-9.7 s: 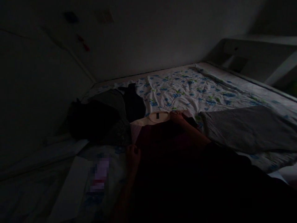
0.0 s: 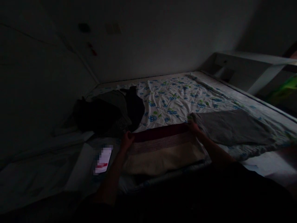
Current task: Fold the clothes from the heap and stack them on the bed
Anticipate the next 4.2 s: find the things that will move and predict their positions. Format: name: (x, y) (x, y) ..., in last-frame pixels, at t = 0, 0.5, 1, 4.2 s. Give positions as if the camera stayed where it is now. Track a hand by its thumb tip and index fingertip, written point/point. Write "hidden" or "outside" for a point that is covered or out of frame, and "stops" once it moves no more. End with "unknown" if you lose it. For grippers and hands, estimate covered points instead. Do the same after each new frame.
left hand: (134, 136)/(132, 132) (136, 137)/(133, 134) (133, 136)/(131, 133) (139, 158)/(140, 150)
right hand: (183, 124)/(186, 122) (186, 125)/(186, 122) (191, 126)/(189, 124) (189, 136)/(191, 131)

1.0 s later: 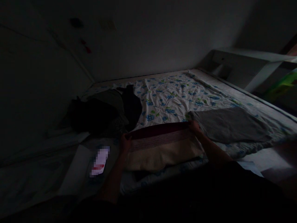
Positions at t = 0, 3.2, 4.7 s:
left hand: (130, 136)/(128, 133) (137, 159)/(137, 150) (144, 140)/(143, 134)
right hand: (189, 125)/(187, 122) (187, 135)/(189, 130) (177, 136)/(181, 131)

